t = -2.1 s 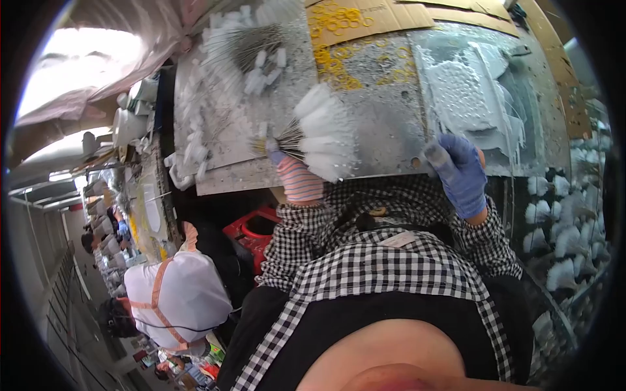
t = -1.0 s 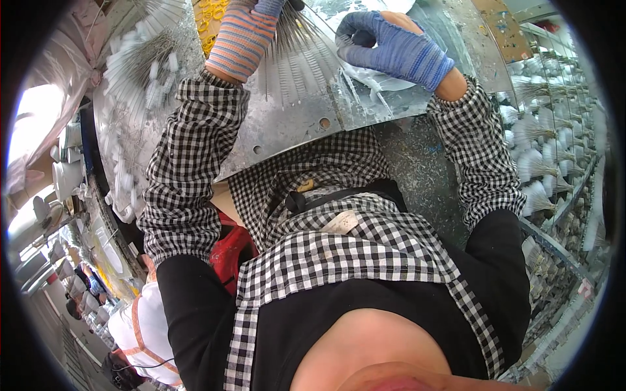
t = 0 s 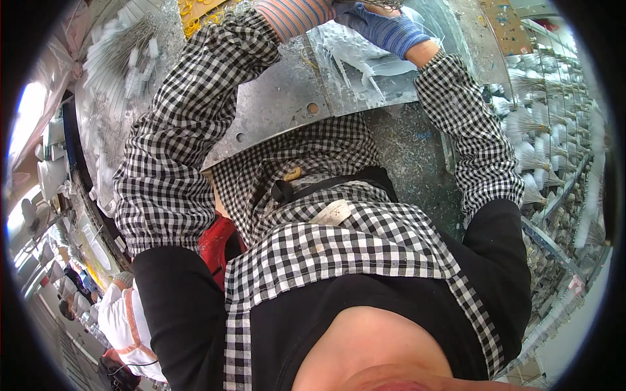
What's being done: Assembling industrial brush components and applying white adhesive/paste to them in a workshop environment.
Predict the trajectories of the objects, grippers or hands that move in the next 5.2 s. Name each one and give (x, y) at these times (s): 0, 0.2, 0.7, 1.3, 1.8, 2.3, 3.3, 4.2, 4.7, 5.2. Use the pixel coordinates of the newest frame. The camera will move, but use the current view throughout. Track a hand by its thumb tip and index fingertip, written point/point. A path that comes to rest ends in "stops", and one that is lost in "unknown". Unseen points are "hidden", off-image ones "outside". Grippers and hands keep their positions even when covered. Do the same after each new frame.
bundle of white wire-handled brushes: (370, 4) (371, 5) (295, 11) (316, 14) (382, 7) (294, 6) (316, 11) (381, 7) (324, 17) (380, 11)
left hand: (348, 3)/outside (348, 4)/outside outside outside (357, 3)/outside outside outside outside outside outside
right hand: (338, 16)/(335, 11) (338, 16)/(333, 10) outside (340, 9)/outside (342, 23)/(349, 17) outside (340, 1)/outside (342, 20)/(351, 15) (345, 18)/(350, 14) (346, 23)/(350, 15)

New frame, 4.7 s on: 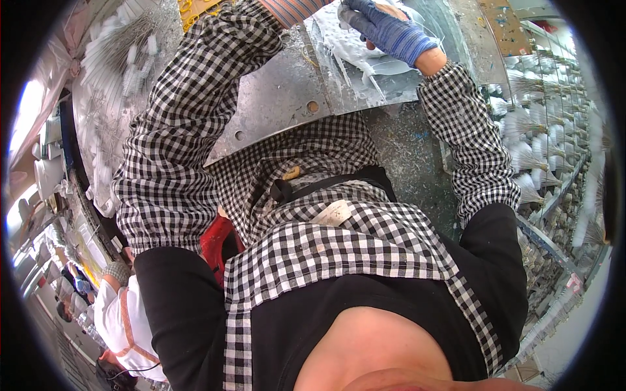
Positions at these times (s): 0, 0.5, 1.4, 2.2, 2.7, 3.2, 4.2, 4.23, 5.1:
bundle of white wire-handled brushes: (328, 15) (384, 10) (287, 14) (277, 91) (249, 70) (250, 45) (392, 11) (393, 11) (404, 11)
left hand: outside outside (201, 32)/(247, 10) (225, 80)/(271, 60) (222, 47)/(223, 29) (231, 45)/(231, 4) outside (380, 0)/outside outside
right hand: (348, 16)/(353, 12) (349, 22)/(352, 13) (459, 47)/(458, 31) (430, 70)/(420, 78) (323, 58)/(311, 40) (314, 63)/(308, 51) (346, 24)/(352, 14) (347, 24)/(354, 14) (348, 18)/(348, 6)

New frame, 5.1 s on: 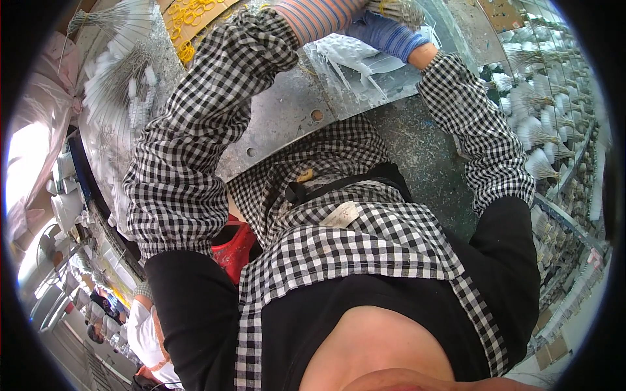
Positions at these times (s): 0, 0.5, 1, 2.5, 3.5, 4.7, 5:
bundle of white wire-handled brushes: (386, 10) (388, 15) (195, 43) (162, 152) (197, 269) (260, 221) (258, 211)
left hand: (359, 4)/outside (364, 7)/outside (162, 42)/(167, 22) (141, 192)/(150, 161) (179, 282)/(172, 276) (243, 234)/(239, 234) (240, 227)/(230, 225)
right hand: (335, 25)/(333, 13) (340, 31)/(341, 23) (373, 36)/(376, 12) (311, 175)/(301, 166) (307, 159)/(301, 155) (337, 165)/(324, 162) (324, 166)/(308, 161)

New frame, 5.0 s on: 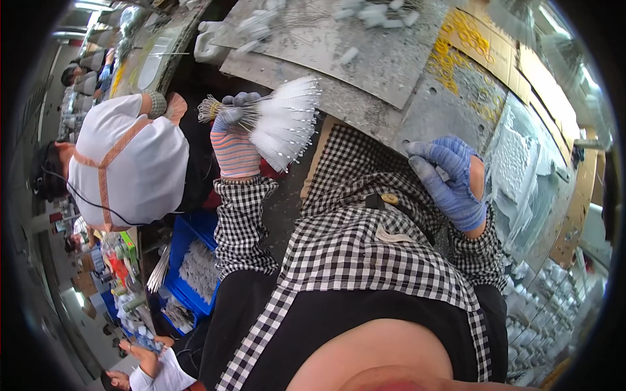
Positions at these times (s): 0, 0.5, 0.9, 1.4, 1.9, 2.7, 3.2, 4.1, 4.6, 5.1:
bundle of white wire-handled brushes: (272, 119) (270, 110) (267, 112) (274, 112) (276, 105) (392, 64) (397, 51) (367, 36) (364, 25) (370, 38)
metal rod strung with brush bundles: (558, 54) (558, 54) (558, 54) (558, 54) (558, 54) (558, 54) (558, 54) (558, 54) (532, 13) (532, 13)
left hand: (236, 113)/(230, 102) (225, 115)/(234, 102) (228, 117)/(236, 108) (222, 115)/(240, 95) (227, 101)/(240, 90) (417, 20)/(410, 6) outside outside outside outside
right hand: (418, 163)/(417, 149) (404, 169)/(403, 154) (397, 172)/(395, 159) (399, 173)/(398, 159) (400, 174)/(398, 160) (425, 165)/(425, 152) (433, 92)/(430, 78) (442, 54)/(441, 41) outside (458, 7)/outside

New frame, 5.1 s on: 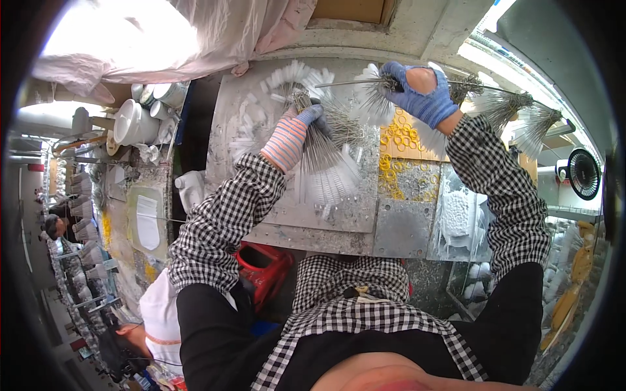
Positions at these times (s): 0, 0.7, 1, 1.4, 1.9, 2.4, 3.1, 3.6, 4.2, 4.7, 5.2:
bundle of white wire-handled brushes: (323, 156) (328, 175) (348, 180) (367, 140) (358, 117) (325, 107) (282, 76) (284, 69) (252, 78) (292, 33) (434, 61)
metal rod strung with brush bundles: (452, 86) (447, 104) (454, 106) (445, 97) (448, 79) (431, 71) (408, 46) (411, 45) (408, 56) (484, 82) (529, 208)
left hand: (319, 107)/(322, 108) (330, 138)/(319, 133) (354, 141)/(349, 133) (374, 126)/(361, 104) (364, 94)/(358, 69) (331, 86)/(323, 69) (287, 53)/(285, 40) (285, 48)/(284, 36) (246, 58)/(246, 47) (287, 0)/outside (446, 34)/(461, 29)
right hand: (384, 90)/(387, 72) (380, 119)/(383, 104) (381, 122)/(382, 105) (383, 109)/(379, 90) (377, 83)/(375, 69) (493, 94)/(488, 93) (464, 60)/(457, 59) (460, 56)/(453, 55) (442, 71)/(434, 70) (511, 110)/(500, 104) (535, 280)/(527, 270)

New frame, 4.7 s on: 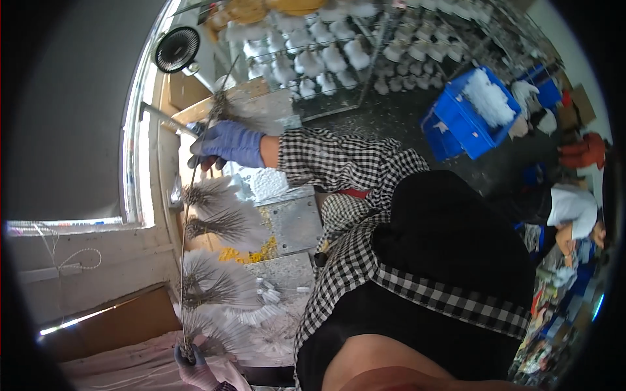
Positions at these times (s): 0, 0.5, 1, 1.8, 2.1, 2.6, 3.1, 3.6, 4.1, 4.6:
bundle of white wire-handled brushes: (217, 334) (187, 221) (198, 192) (264, 56) (328, 48) (321, 49) (332, 52) (364, 36) (435, 42) (460, 56)
metal rod strung with brush bundles: (189, 200) (279, 102) (368, 86) (457, 50) (485, 65) (479, 68) (472, 54) (487, 67) (507, 74) (514, 80)
left hand: (193, 347)/(182, 343) (158, 220)/(144, 205) (168, 183)/(150, 155) (243, 12)/(261, 0) outside (288, 5)/outside (300, 6)/(308, 0) outside (422, 18)/(428, 15) (451, 32)/(453, 27)
right hand: (196, 150)/(196, 160) (357, 56)/(348, 67) (452, 76)/(433, 75) (515, 80)/(504, 78) (530, 95)/(522, 91) (527, 91)/(518, 87) (519, 75)/(511, 73) (527, 90)/(520, 87) (545, 111)/(539, 106) (547, 116)/(543, 113)

